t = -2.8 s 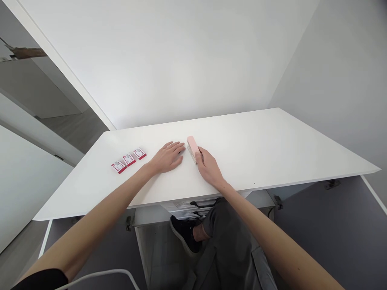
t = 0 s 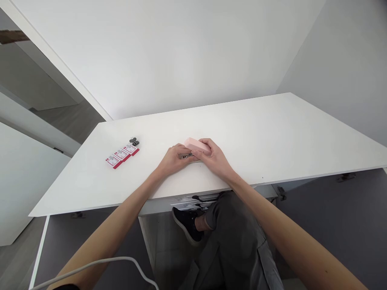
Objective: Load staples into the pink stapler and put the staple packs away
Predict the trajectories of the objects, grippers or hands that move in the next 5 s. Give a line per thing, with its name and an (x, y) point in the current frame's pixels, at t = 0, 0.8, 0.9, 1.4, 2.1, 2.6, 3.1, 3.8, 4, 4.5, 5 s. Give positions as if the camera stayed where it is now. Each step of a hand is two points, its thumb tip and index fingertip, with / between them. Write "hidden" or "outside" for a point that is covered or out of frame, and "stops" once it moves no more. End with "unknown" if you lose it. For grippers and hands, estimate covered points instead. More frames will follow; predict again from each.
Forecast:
left hand: (200, 158)/(201, 156) (195, 154)/(193, 152) (193, 154)/(194, 154) (193, 158)/(196, 158) (198, 157)/(196, 158) (198, 158)/(197, 159) (201, 156)/(199, 158) (200, 154)/(196, 156) (198, 159)/(199, 160) (199, 154)/(194, 156) (175, 142)/(173, 143)
right hand: (194, 151)/(197, 145) (197, 147)/(199, 144) (197, 147)/(199, 143) (196, 147)/(199, 144) (196, 148)/(198, 145) (195, 148)/(196, 147) (198, 145)/(197, 146) stops

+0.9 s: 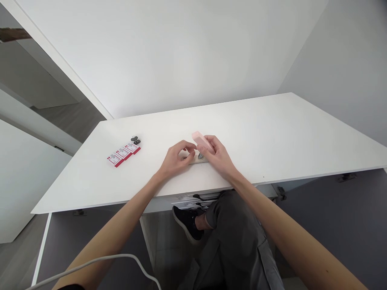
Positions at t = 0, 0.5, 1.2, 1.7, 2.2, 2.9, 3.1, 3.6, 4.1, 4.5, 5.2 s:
pink stapler: (201, 147) (201, 148) (200, 148) (201, 148) (204, 144) (205, 145) (204, 145) (204, 146) (202, 145) (196, 147) (181, 156)
left hand: (194, 152)/(196, 152) (194, 157)/(197, 156) (199, 156)/(197, 156) (200, 156)/(199, 158) (202, 155)/(201, 157) (201, 152)/(198, 155) (199, 157)/(200, 159) (201, 152)/(196, 154) (176, 140)/(175, 141) stops
right hand: (198, 145)/(200, 142) (198, 146)/(200, 142) (198, 147)/(199, 144) (197, 147)/(197, 145) (200, 143)/(199, 145) (202, 143)/(200, 146) (202, 143)/(200, 146) (201, 145)/(198, 147) (200, 145)/(198, 143) (194, 151)/(195, 146) (187, 159)/(190, 156)

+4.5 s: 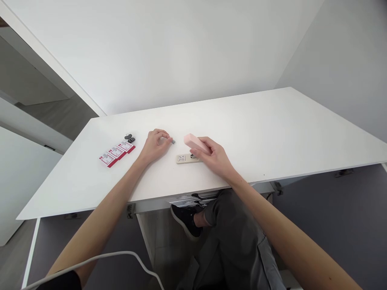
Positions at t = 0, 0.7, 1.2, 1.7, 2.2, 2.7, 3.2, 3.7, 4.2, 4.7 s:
pink stapler: (194, 147) (182, 156) (175, 142) (157, 127) (132, 128) (126, 131) stops
red and white staple pack: (128, 147) (128, 147) (128, 147) (128, 147) (128, 147) (128, 147) (128, 147) (125, 147) (123, 148) (161, 156)
strip of metal staples: (172, 141) (172, 142) (171, 143) (143, 126) (143, 135) (166, 142) (186, 146) hidden hidden hidden
left hand: (172, 139)/(171, 141) (170, 139)/(171, 142) (170, 140)/(169, 142) (141, 122)/(149, 130) (139, 126)/(148, 138) (169, 137)/(169, 141) (169, 140)/(171, 141) (150, 136)/(149, 128) (134, 151)/(114, 133) (168, 163)/(156, 143)
right hand: (191, 150)/(192, 145) (185, 159)/(188, 155) (186, 142)/(187, 138) (166, 130)/(167, 125) (148, 131)/(149, 124) (164, 138)/(169, 138) (183, 141)/(187, 144) (197, 146)/(198, 149) (197, 147)/(200, 151) (199, 147)/(201, 150)

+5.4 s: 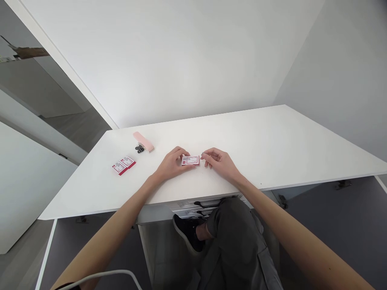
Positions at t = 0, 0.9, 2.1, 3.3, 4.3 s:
red and white staple pack: (190, 161) (199, 164) (204, 168) (205, 168) (134, 165)
left hand: (194, 167)/(190, 159) (197, 160)/(194, 151) (194, 157)/(198, 151) (204, 172)/(204, 160) (143, 174)/(133, 167)
right hand: (203, 155)/(203, 158) (206, 151)/(205, 153) (202, 158)/(200, 158) (209, 153)/(203, 153) (212, 157)/(207, 155)

